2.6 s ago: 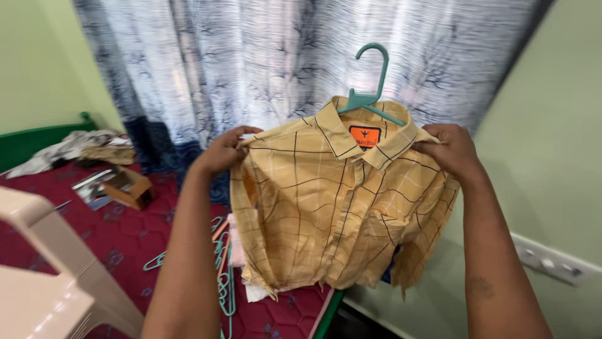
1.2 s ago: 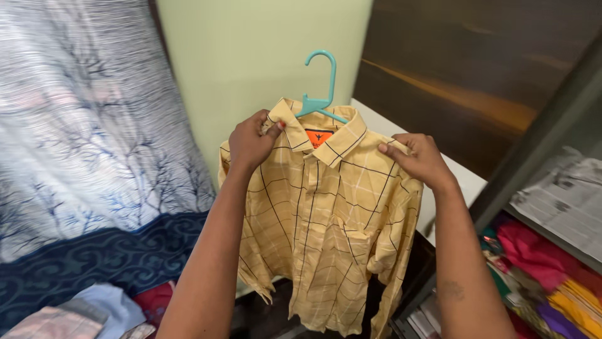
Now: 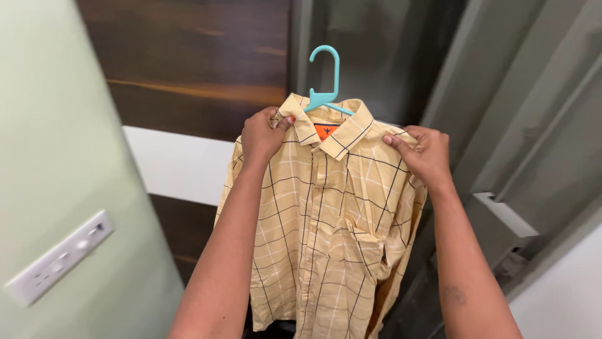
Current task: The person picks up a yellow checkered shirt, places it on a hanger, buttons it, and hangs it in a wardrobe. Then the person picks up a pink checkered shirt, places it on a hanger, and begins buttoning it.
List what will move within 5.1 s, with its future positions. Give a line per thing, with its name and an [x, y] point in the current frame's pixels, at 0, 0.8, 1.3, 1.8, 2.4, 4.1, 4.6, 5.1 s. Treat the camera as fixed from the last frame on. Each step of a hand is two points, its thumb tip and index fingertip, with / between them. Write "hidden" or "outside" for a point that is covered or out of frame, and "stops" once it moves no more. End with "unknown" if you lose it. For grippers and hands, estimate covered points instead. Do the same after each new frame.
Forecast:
yellow checkered shirt: [322, 221] [373, 156] [382, 78] [394, 53] [423, 42] outside [390, 2] [389, 7]
teal plastic hanger: [325, 98] outside hidden hidden hidden hidden hidden hidden
left hand: [294, 117]/[285, 114] [372, 69]/[365, 45] [407, 10]/outside outside outside outside outside outside
right hand: [385, 136]/[392, 137] [475, 20]/[490, 34] unknown

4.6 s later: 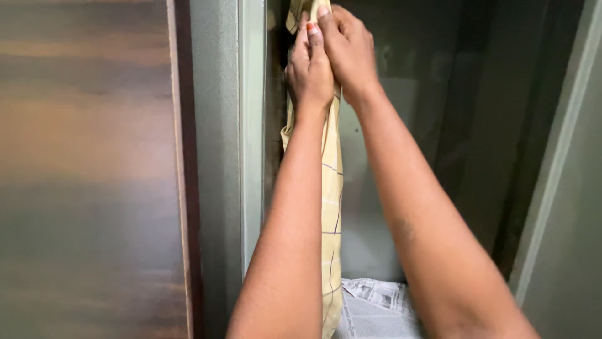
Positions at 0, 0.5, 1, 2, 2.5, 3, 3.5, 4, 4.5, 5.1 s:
yellow checkered shirt: [330, 184] [331, 182] [313, 182] [307, 317] [307, 317] [307, 317] [307, 317] hidden hidden hidden
left hand: [312, 26]/[306, 12] [323, 42]/[305, 34] [316, 82]/[293, 70] [349, 213]/[318, 178] [425, 297]/[397, 244] outside/[539, 328] outside unknown
right hand: [322, 10]/[320, 16] [339, 47]/[331, 32] [326, 84]/[329, 70] [373, 228]/[380, 189] [445, 320]/[455, 275] outside outside unknown

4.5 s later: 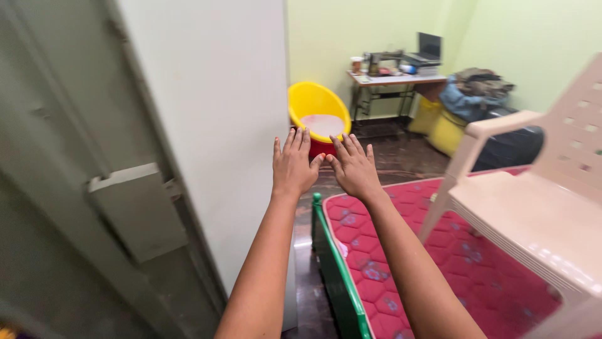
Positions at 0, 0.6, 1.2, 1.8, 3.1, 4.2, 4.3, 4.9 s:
left hand: [322, 154]/[304, 129] [441, 184]/[430, 153] [552, 237]/[548, 201] outside outside outside outside outside
right hand: [329, 158]/[335, 136] [449, 185]/[460, 164] [564, 242]/[586, 225] outside outside outside outside outside

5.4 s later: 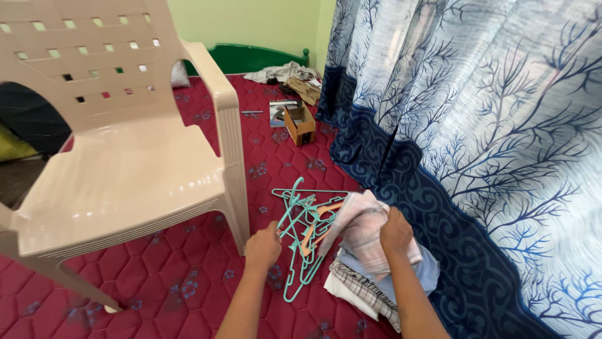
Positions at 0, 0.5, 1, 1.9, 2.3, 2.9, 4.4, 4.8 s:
pink checkered shirt: [365, 231] [278, 193] [146, 180] [148, 174] [148, 174] [143, 172] [129, 191] [125, 187]
teal plastic hanger: [295, 209] [212, 163] [6, 128] [119, 134] [112, 119] [136, 133] [138, 146] [136, 129]
left hand: [279, 230]/[277, 226] [191, 200]/[189, 192] outside [90, 152]/[102, 145] [49, 132]/[36, 118] [111, 169]/[103, 162] [98, 193]/[79, 180] [101, 192]/[80, 173]
right hand: [386, 214]/[388, 212] [300, 150]/[303, 155] [163, 122]/[168, 123] [131, 146]/[116, 125] [145, 133]/[143, 136] [151, 142]/[147, 138] [177, 156]/[172, 152] [170, 147]/[169, 143]

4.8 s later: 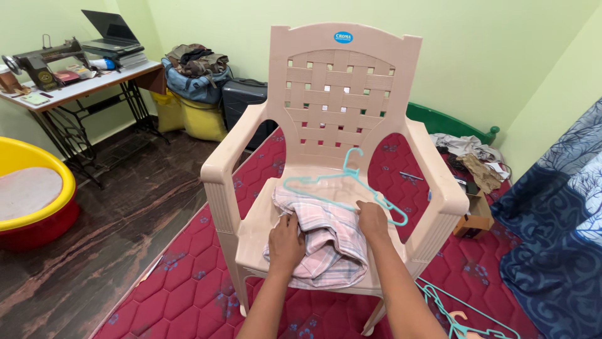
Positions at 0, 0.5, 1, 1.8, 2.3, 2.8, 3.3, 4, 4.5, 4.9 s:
pink checkered shirt: [320, 241] [314, 240] [328, 246] [302, 290] [299, 334] [306, 324] [315, 300] [327, 277] [316, 264] [320, 265]
teal plastic hanger: [346, 190] [354, 214] stops
left hand: [301, 236]/[295, 213] [323, 229]/[316, 207] [308, 247]/[309, 234] [274, 229]/[266, 232] [293, 247]/[287, 243] [315, 237]/[300, 222] [261, 224]/[262, 214] [279, 173]/[269, 178] [283, 192]/[277, 193] [309, 215]/[307, 207]
right hand: [357, 210]/[357, 206] [333, 228]/[336, 208] [374, 230]/[382, 229] [332, 334]/[351, 326] [305, 232]/[306, 237] [322, 210]/[323, 215] [349, 225]/[372, 206] [374, 199]/[383, 202] [361, 211]/[366, 203] [355, 230]/[358, 215]

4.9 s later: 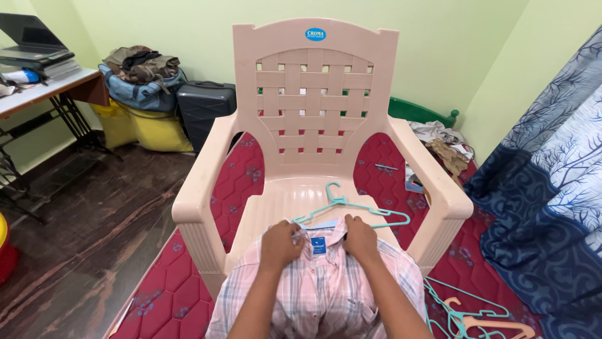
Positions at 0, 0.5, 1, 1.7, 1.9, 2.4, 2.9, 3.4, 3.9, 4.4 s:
pink checkered shirt: [318, 287] [321, 282] [318, 281] [324, 290] [324, 291] [314, 280] [311, 275] [310, 274] [310, 274] [316, 267]
teal plastic hanger: [342, 212] [337, 209] [337, 205] [362, 210] [366, 212] [336, 215] [318, 206] [314, 203] [313, 200] [319, 203]
left hand: [300, 237]/[297, 228] [304, 242]/[297, 230] [302, 242]/[293, 233] [278, 230]/[274, 226] [278, 228]/[274, 221] [292, 206]/[293, 192] [308, 234]/[308, 223] [300, 223]/[298, 216] [295, 220]/[295, 213] [290, 221]/[295, 213]
right hand: [349, 243]/[349, 225] [350, 223]/[353, 201] [348, 226]/[356, 193] [365, 235]/[375, 193] [369, 235]/[379, 195] [327, 243]/[345, 209] [319, 234]/[325, 205] [307, 237]/[329, 249] [349, 224]/[345, 225] [364, 206]/[368, 200]

